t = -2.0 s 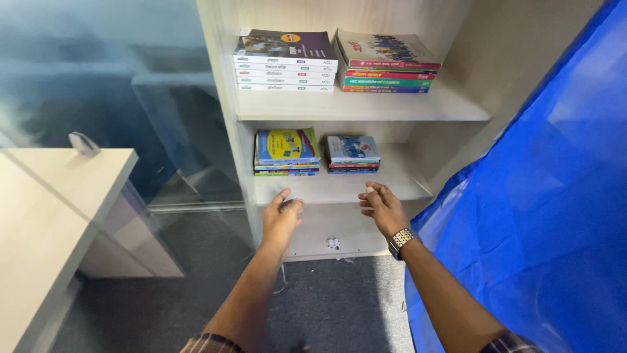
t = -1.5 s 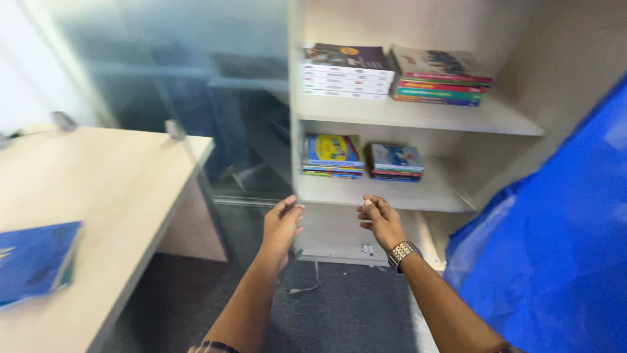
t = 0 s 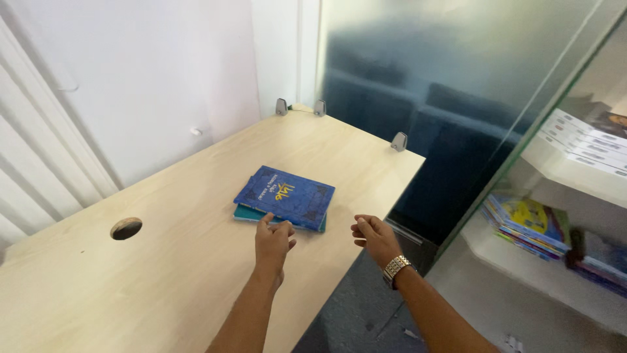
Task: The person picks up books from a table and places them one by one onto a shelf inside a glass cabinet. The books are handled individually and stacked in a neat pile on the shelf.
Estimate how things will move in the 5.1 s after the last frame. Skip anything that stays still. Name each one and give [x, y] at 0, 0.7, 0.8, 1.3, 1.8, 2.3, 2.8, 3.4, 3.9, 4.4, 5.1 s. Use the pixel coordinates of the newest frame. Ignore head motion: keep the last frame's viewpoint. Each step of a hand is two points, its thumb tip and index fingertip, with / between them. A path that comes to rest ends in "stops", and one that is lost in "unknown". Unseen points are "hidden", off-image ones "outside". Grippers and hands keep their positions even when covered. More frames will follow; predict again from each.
blue book with yellow title: [285, 196] [285, 196] [285, 196] [276, 200] [286, 191] [338, 198] [372, 215] [457, 302] outside outside outside
left hand: [288, 225]/[272, 215] [241, 197]/[229, 194] [234, 198]/[218, 194] [232, 198]/[214, 200] [260, 173]/[261, 168] [313, 169]/[320, 160] [347, 182]/[352, 172] [432, 251]/[437, 232] [596, 337]/[598, 311] outside outside
right hand: [361, 220]/[356, 220] [329, 193]/[330, 194] [329, 189]/[332, 189] [321, 192]/[321, 198] [322, 204]/[318, 206] [366, 213]/[357, 222] [404, 239]/[391, 247] [500, 346]/[474, 337] outside outside outside

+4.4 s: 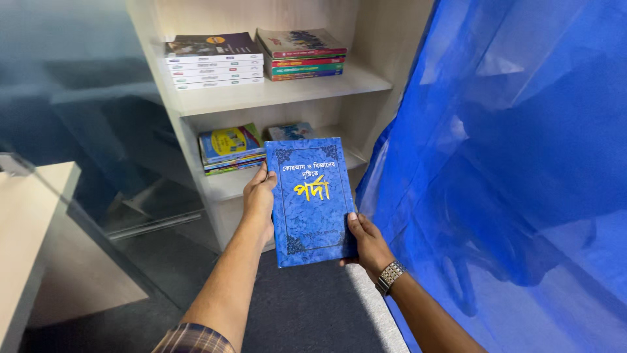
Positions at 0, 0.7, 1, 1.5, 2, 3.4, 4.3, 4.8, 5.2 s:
blue book with yellow title: [311, 201] [322, 163] [322, 154] [316, 145] [300, 151] [291, 130] [290, 125] stops
left hand: [275, 173]/[275, 155] [293, 145]/[289, 135] [290, 148]/[280, 142] [273, 139]/[271, 142] [269, 157]/[272, 156] [272, 137]/[270, 140] [280, 146]/[277, 141] [270, 130]/[262, 127] [270, 131]/[261, 127]
right hand: [350, 214]/[341, 217] [353, 177]/[349, 180] [353, 167]/[350, 164] [345, 143]/[342, 143] [330, 159]/[326, 159] [317, 129]/[315, 133] [323, 138]/[318, 141] [321, 124]/[314, 128] [325, 128]/[316, 132]

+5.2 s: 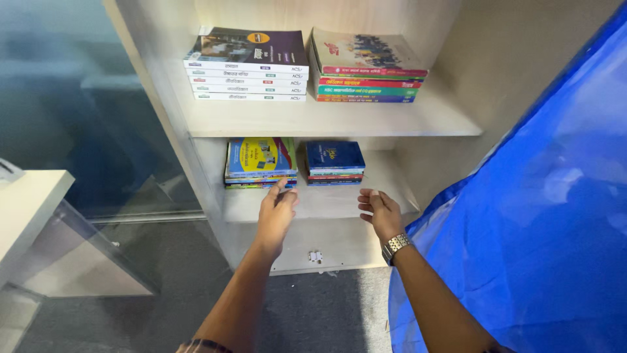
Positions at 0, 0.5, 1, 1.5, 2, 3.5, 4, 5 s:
left hand: [294, 193]/[285, 179] [280, 244]/[269, 224] unknown
right hand: [374, 192]/[361, 193] [376, 224]/[360, 224] [338, 257]/[320, 258] [239, 286]/[224, 289] outside outside outside outside

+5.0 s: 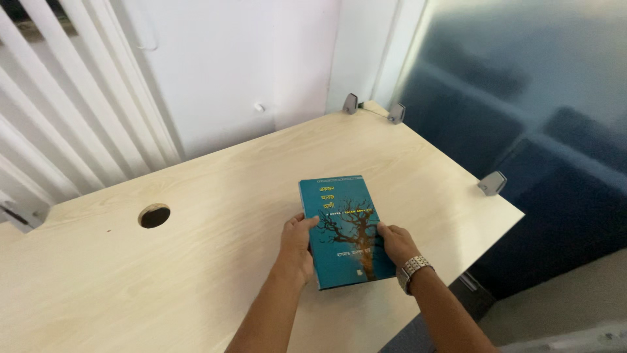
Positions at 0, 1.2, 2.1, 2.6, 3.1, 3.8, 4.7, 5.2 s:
teal book with tree cover: [345, 229] [446, 326] outside outside outside outside outside outside
left hand: [316, 217]/[310, 214] [403, 301]/[405, 269] outside outside outside outside outside outside
right hand: [381, 223]/[375, 233] [498, 352]/[471, 342] outside outside outside outside outside outside

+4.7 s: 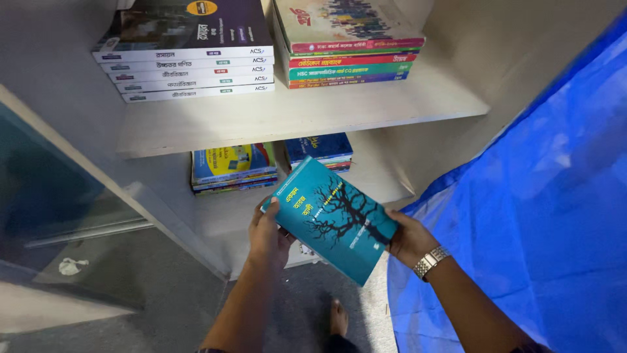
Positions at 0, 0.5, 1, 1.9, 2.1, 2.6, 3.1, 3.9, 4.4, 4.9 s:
teal book with tree cover: [329, 219] [325, 195] [319, 178] [322, 137] stops
left hand: [275, 201]/[276, 196] [274, 196]/[275, 194] [284, 187]/[281, 186] [292, 147]/[291, 150] [292, 147]/[291, 151] [292, 151]/[288, 152] [287, 172]/[283, 168] [270, 176]/[271, 172] [276, 188]/[278, 182] [264, 200]/[265, 180]
right hand: [388, 210]/[376, 212] [374, 204]/[364, 207] [358, 188]/[353, 184] [355, 136]/[349, 137] [354, 136]/[348, 140] [358, 137]/[352, 140] [365, 159]/[359, 159] [380, 162]/[367, 165] [396, 170]/[379, 172] [405, 175]/[395, 174]

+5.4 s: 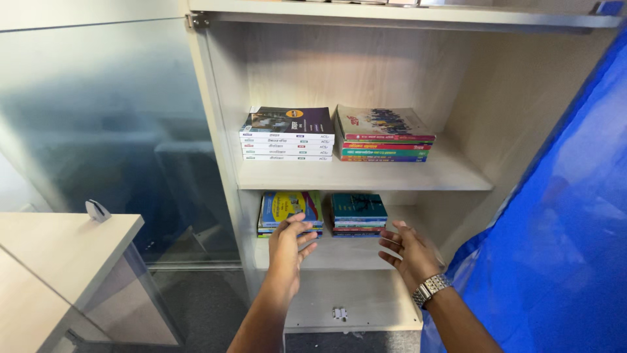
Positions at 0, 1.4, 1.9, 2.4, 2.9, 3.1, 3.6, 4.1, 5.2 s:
left hand: [302, 224]/[304, 215] outside unknown
right hand: [401, 225]/[393, 224] outside outside outside outside outside outside [49, 337]/[40, 347] [91, 290]/[132, 257]

